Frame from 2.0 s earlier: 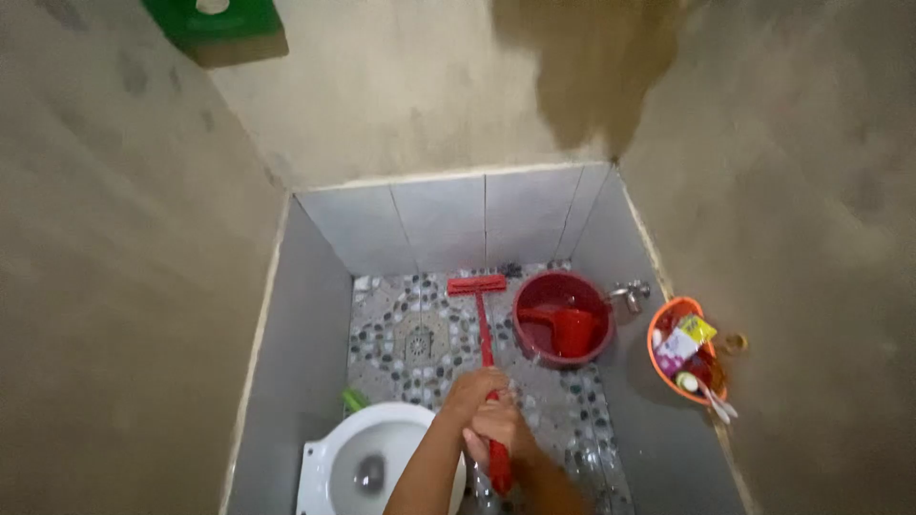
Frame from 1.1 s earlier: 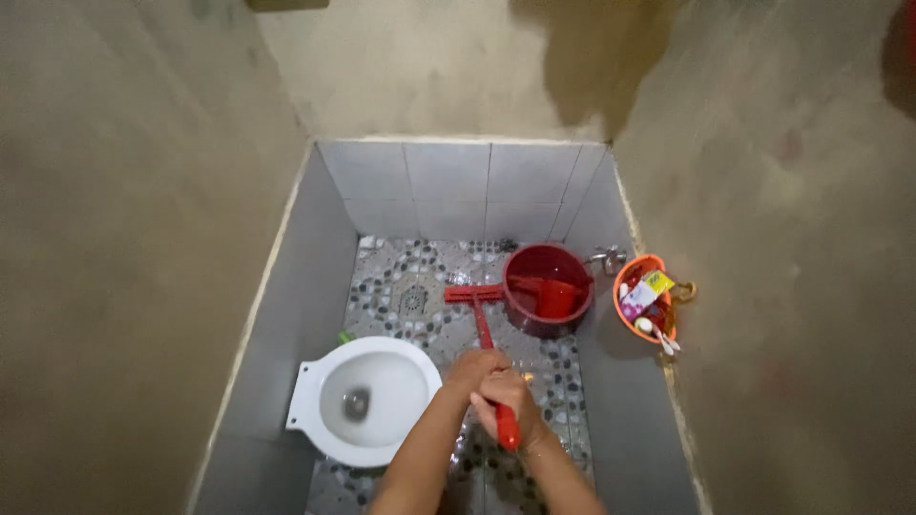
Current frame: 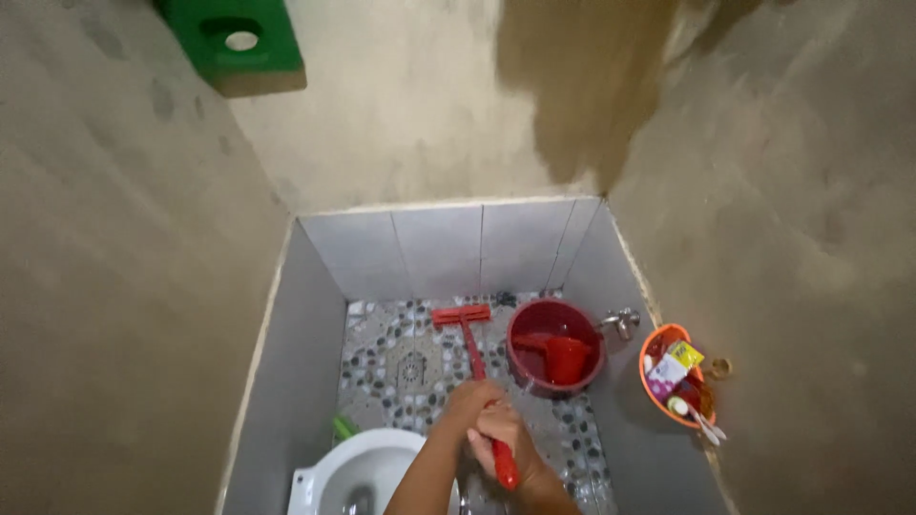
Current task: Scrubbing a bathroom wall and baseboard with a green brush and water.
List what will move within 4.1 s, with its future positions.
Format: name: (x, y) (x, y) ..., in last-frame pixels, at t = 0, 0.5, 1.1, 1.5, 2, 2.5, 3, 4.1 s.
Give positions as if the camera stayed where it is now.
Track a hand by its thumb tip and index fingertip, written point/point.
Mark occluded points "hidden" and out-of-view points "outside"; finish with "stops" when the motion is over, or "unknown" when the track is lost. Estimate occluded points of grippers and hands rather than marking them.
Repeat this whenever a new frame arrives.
red long-handled floor brush: (478, 368) (479, 373) (530, 476) (524, 475) (477, 393) (472, 377) (502, 428) (351, 440)
left hand: (498, 403)/(500, 397) (497, 408)/(495, 403) (560, 498)/(560, 480) outside/(564, 511) (505, 443)/(501, 442) (499, 431)/(498, 426) (538, 466)/(538, 462) (397, 489)/(394, 488)
right hand: (471, 432)/(490, 440) (472, 441)/(490, 450) outside outside (476, 472)/(485, 480) (467, 447)/(473, 454) (524, 504)/(533, 513) outside

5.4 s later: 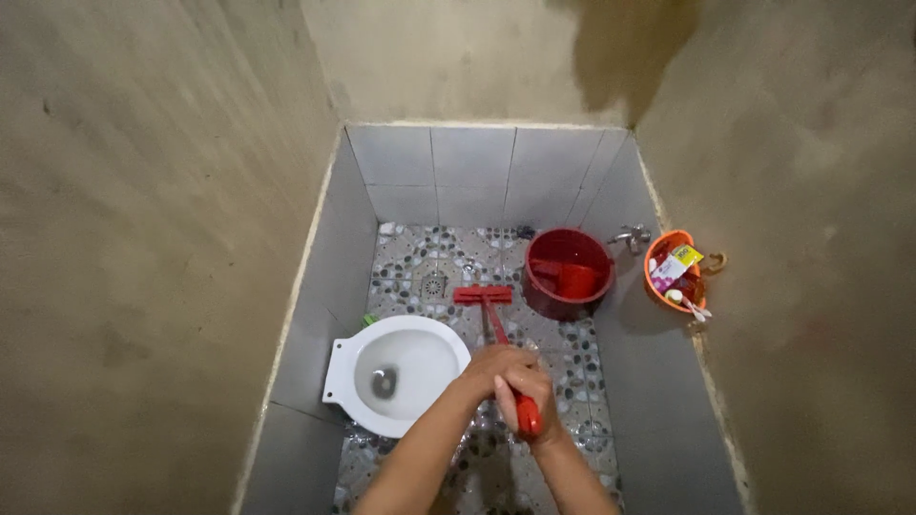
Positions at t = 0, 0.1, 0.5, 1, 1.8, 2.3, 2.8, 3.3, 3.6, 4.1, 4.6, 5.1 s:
red long-handled floor brush: (501, 336) (504, 335) (500, 305) (509, 236) (515, 173) (512, 126) (512, 97) (517, 81) stops
left hand: (530, 375)/(529, 370) (531, 375)/(532, 370) (514, 337)/(529, 321) (523, 224)/(523, 201) (524, 129)/(522, 110) (520, 78)/(517, 62) (520, 22)/(512, 11) (509, 7)/(527, 31) (520, 37)/(507, 17) (503, 66)/(490, 49) (437, 69)/(423, 69) (375, 106)/(359, 113)
right hand: (498, 379)/(504, 388) (500, 380)/(512, 392) (492, 342)/(505, 349) (506, 190)/(519, 187) (526, 105)/(532, 94) (524, 50)/(527, 47) (521, 16)/(522, 10) (518, 21)/(528, 3) (517, 30)/(528, 14) (515, 58)/(523, 46) (482, 74)/(486, 58) (431, 97)/(431, 78)

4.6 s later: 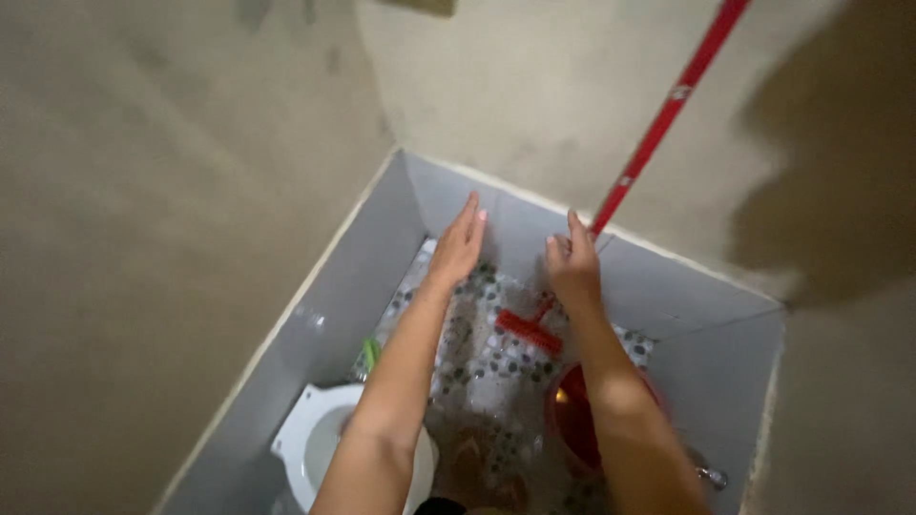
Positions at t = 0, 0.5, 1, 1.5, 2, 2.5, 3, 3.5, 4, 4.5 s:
green hand scrub brush: (371, 353) (371, 353) (371, 353) (371, 353) (371, 353) (371, 353) (371, 353) (371, 353) (371, 353) (372, 330)
left hand: (483, 212)/(472, 191) (339, 275)/(332, 252) (216, 381)/(214, 355) (221, 366)/(209, 341) (301, 329)/(290, 317) (363, 319)/(349, 309) (367, 321)/(361, 313) (379, 327)/(367, 324) (369, 333)/(358, 332) (366, 332)/(358, 333)
right hand: (553, 238)/(575, 211) (444, 269)/(462, 231) (329, 339)/(338, 293) (328, 342)/(342, 295) (371, 322)/(369, 289) (394, 324)/(394, 300) (395, 335)/(397, 313) (389, 340)/(389, 323) (380, 343)/(376, 328) (372, 353)/(368, 343)

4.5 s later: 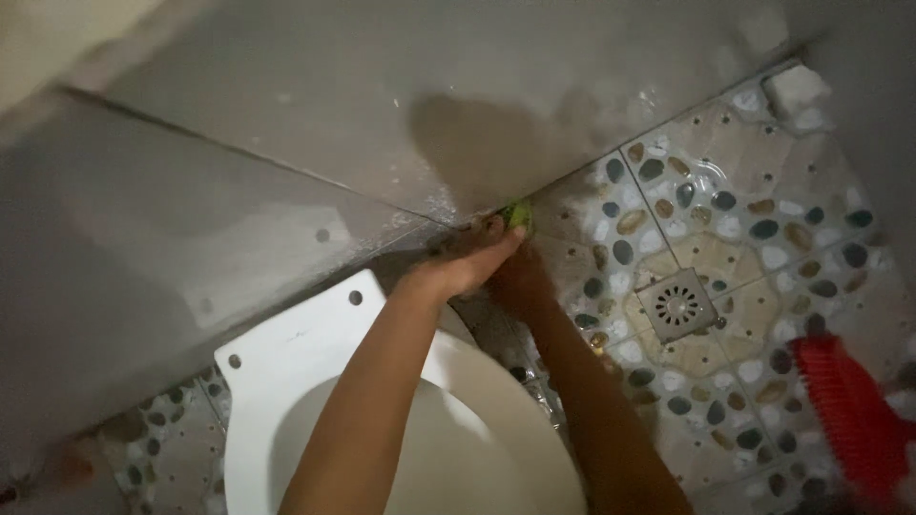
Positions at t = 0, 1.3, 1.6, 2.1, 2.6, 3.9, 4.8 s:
green hand scrub brush: (517, 226) (626, 291) (632, 289) (766, 254) hidden hidden hidden
left hand: (522, 236)/(494, 218) (614, 269)/(576, 234) (608, 264)/(574, 235) (613, 218)/(570, 182) unknown
right hand: (486, 267)/(491, 243) (592, 308)/(601, 299) (596, 318)/(611, 289) (645, 270)/(675, 260) outside unknown

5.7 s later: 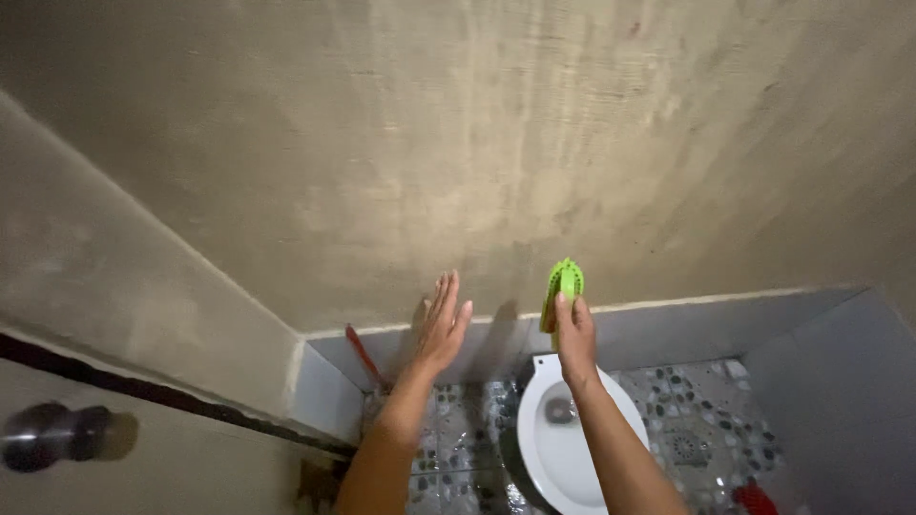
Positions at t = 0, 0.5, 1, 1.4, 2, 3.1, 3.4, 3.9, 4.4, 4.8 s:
green hand scrub brush: (563, 295) (517, 278) (436, 211) (476, 184) (388, 208) (491, 168) (384, 161) (481, 162) (577, 171) (439, 150)
left hand: (469, 303)/(450, 272) (424, 290)/(407, 261) (348, 269)/(328, 242) (358, 248)/(339, 219) (324, 251)/(299, 225) (337, 231)/(295, 203) (332, 235)/(285, 202) (388, 226)/(346, 191) (407, 202)/(364, 166) (351, 212)/(299, 184)
right hand: (564, 296)/(554, 290) (523, 276)/(510, 279) (428, 222)/(434, 213) (468, 200)/(476, 192) (373, 217)/(378, 220) (466, 175)/(516, 164) (377, 185)/(405, 149) (485, 194)/(497, 142) (556, 171)/(611, 172) (414, 170)/(469, 143)

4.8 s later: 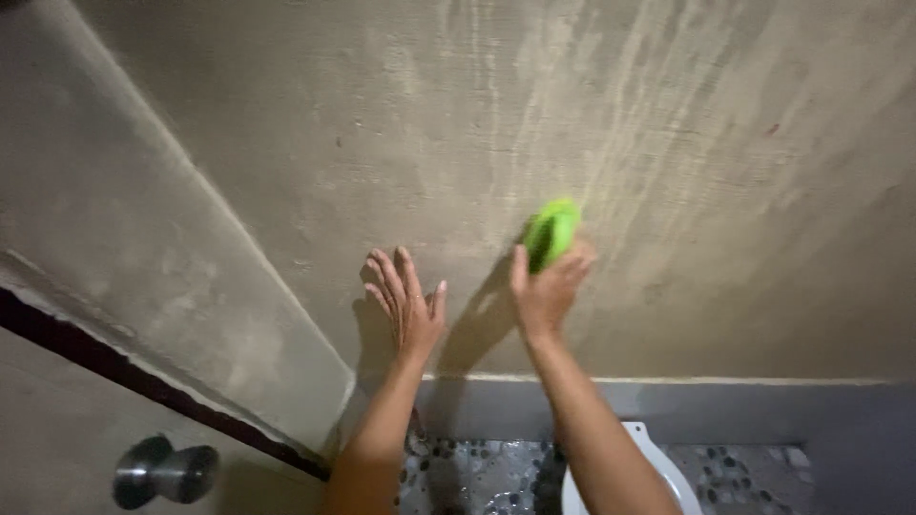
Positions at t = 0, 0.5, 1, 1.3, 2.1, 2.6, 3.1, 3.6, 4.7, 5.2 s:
green hand scrub brush: (551, 235) (385, 239) (554, 239) (651, 254) (635, 243) (501, 236) (554, 263) (660, 281) (517, 262) (481, 273)
left hand: (443, 283)/(396, 250) (393, 308)/(344, 263) (511, 275)/(472, 238) (581, 281)/(544, 242) (500, 282)/(470, 249) (450, 277)/(416, 246) (494, 290)/(470, 255) (561, 300)/(538, 264) (460, 290)/(430, 257) (466, 303)/(438, 266)
right hand: (520, 250)/(587, 233) (396, 264)/(403, 227) (533, 273)/(579, 232) (620, 276)/(682, 243) (598, 251)/(664, 243) (480, 256)/(528, 230) (536, 293)/(575, 251) (629, 296)/(688, 277) (494, 279)/(539, 259) (475, 290)/(499, 263)

